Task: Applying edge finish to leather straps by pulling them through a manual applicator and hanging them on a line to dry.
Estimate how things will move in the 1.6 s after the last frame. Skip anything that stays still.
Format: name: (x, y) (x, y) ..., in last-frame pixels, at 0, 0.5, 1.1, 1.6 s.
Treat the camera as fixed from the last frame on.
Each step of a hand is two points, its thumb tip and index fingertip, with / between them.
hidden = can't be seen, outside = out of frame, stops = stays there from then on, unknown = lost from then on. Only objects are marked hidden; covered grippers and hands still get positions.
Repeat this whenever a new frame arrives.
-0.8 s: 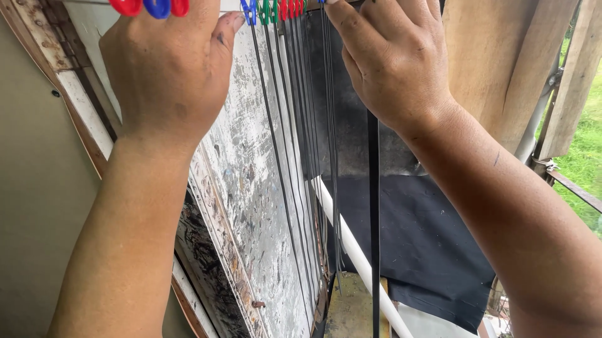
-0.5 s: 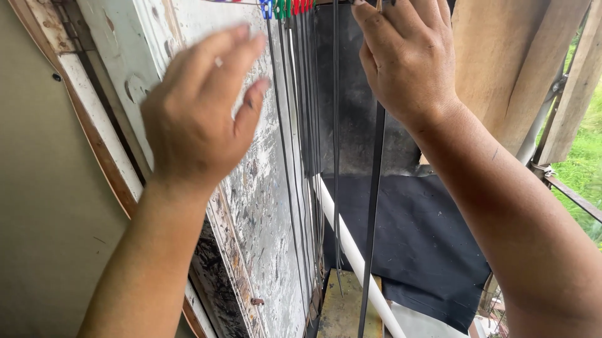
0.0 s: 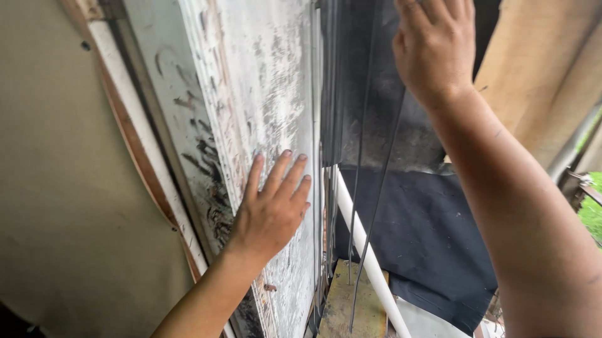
black leather strap: (380, 188) (386, 172) (362, 166) (361, 166)
left hand: (308, 200)/(311, 175) (303, 223)/(306, 197) (299, 269)/(300, 240) (333, 258)/(345, 248)
right hand: (416, 23)/outside (408, 19)/(398, 1) (378, 17)/outside (406, 118)/(410, 123)

